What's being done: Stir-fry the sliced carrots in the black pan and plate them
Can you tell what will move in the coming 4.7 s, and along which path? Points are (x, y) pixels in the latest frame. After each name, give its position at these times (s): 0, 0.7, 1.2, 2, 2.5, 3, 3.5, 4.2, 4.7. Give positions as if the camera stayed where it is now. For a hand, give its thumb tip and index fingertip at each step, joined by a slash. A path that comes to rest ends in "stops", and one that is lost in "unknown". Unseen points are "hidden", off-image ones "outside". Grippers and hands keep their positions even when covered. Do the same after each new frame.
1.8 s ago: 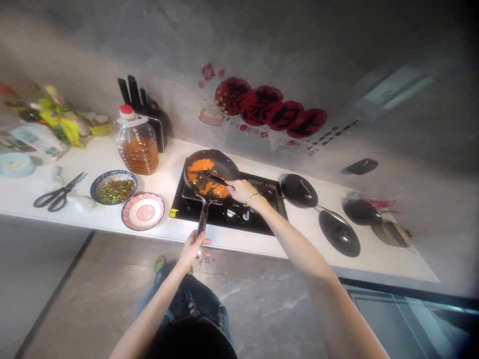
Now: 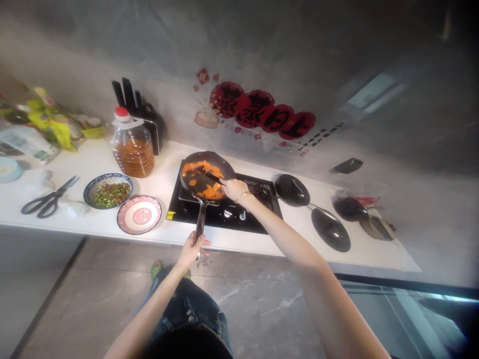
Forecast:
black spatula: (213, 177) (225, 176) (230, 193) (229, 182) (222, 183) (220, 183) (233, 183) (230, 188) (222, 173)
right hand: (223, 187)/(221, 182) (234, 183)/(232, 181) (244, 193)/(239, 194) (243, 184)/(238, 184) (234, 187)/(229, 185) (228, 193)/(227, 188) (245, 188)/(241, 188) (244, 196)/(239, 191) (231, 184)/(229, 181)

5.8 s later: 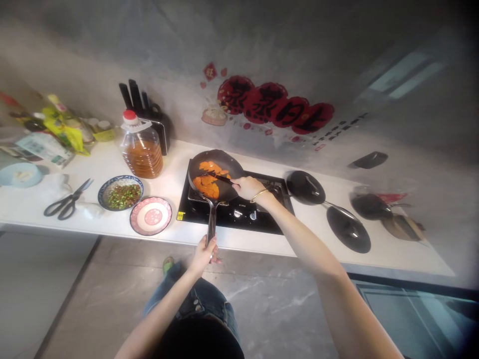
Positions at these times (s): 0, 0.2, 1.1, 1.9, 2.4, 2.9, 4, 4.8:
black spatula: (223, 178) (230, 189) (239, 183) (234, 182) (226, 175) (240, 188) (247, 186) (232, 181)
right hand: (235, 185)/(231, 182) (241, 193)/(236, 189) (255, 187)/(251, 189) (245, 189)/(242, 188) (232, 183)/(233, 179) (258, 189)/(256, 190) (267, 187)/(263, 190) (243, 187)/(240, 185)

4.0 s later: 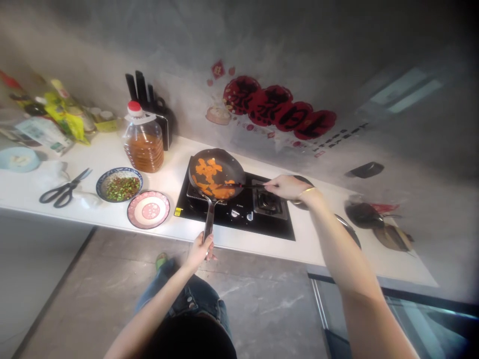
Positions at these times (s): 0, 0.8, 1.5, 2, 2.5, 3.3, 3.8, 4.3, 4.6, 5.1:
black spatula: (247, 185) (232, 180) (251, 191) (242, 182) (234, 174) (228, 181) (250, 188) (231, 181) (241, 194) (250, 186)
right hand: (267, 188)/(262, 190) (243, 186)/(240, 184) (271, 192)/(264, 191) (260, 185)/(258, 192) (244, 180)/(242, 176) (239, 189)/(235, 184) (270, 189)/(263, 187) (242, 188)/(239, 184) (256, 197)/(250, 194) (272, 188)/(267, 193)

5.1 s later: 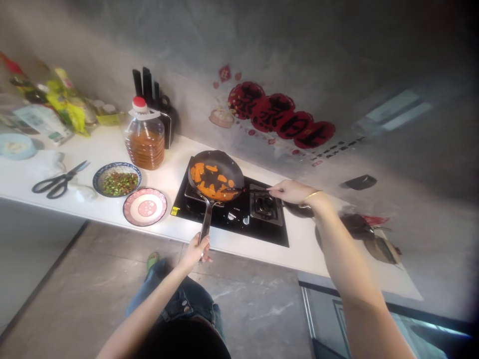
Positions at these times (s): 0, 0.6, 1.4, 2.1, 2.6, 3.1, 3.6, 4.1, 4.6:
black spatula: (249, 189) (226, 188) (238, 188) (249, 187) (224, 179) (242, 200) (238, 179) (228, 173) (241, 200)
right hand: (270, 193)/(266, 197) (238, 195)/(233, 189) unknown

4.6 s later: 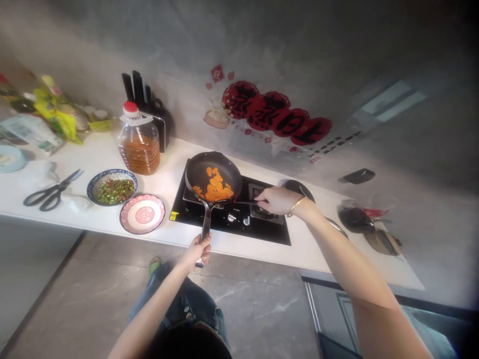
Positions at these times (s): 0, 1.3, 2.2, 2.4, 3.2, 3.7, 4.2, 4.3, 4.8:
black spatula: (239, 202) (244, 191) (220, 177) (233, 180) (239, 199) (239, 185) (230, 176) (219, 176) (229, 189)
sliced carrots: (214, 185) (211, 186) (207, 179) (208, 180) (210, 180) (211, 181) (205, 178) stops
right hand: (256, 200)/(251, 202) (262, 194)/(260, 199) (228, 186)/(227, 182) (244, 186)/(244, 190) (254, 202)/(248, 200) (251, 191)/(247, 189) (241, 185)/(237, 182) (232, 187)/(228, 182) (245, 197)/(239, 191)

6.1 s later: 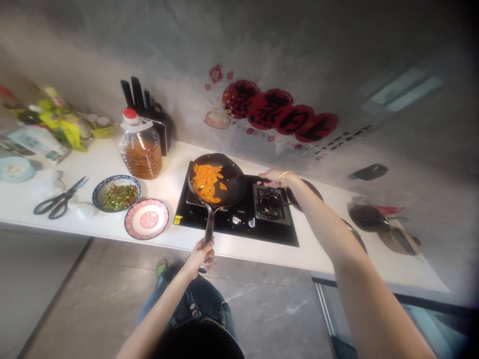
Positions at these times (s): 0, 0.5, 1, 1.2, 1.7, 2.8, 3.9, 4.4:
black spatula: (245, 177) (226, 182) (239, 183) (236, 200) (228, 186) (184, 180) stops
yellow-green seasoning bag: (52, 117) (52, 117) (52, 117) (52, 117) (52, 117) (52, 117) (56, 129) (124, 184)
left hand: (218, 240)/(214, 238) (217, 239)/(215, 238) (217, 240)/(215, 239) (217, 240)/(215, 239) (217, 239)/(215, 239) (41, 151)/(38, 148) outside (35, 111)/(64, 105)
right hand: (258, 175)/(258, 184) (238, 181)/(244, 189) (251, 192)/(251, 191) (248, 204)/(244, 199) (238, 196)/(237, 191) (121, 215)/(121, 208) (42, 140)/(49, 141) (97, 195)/(138, 186)

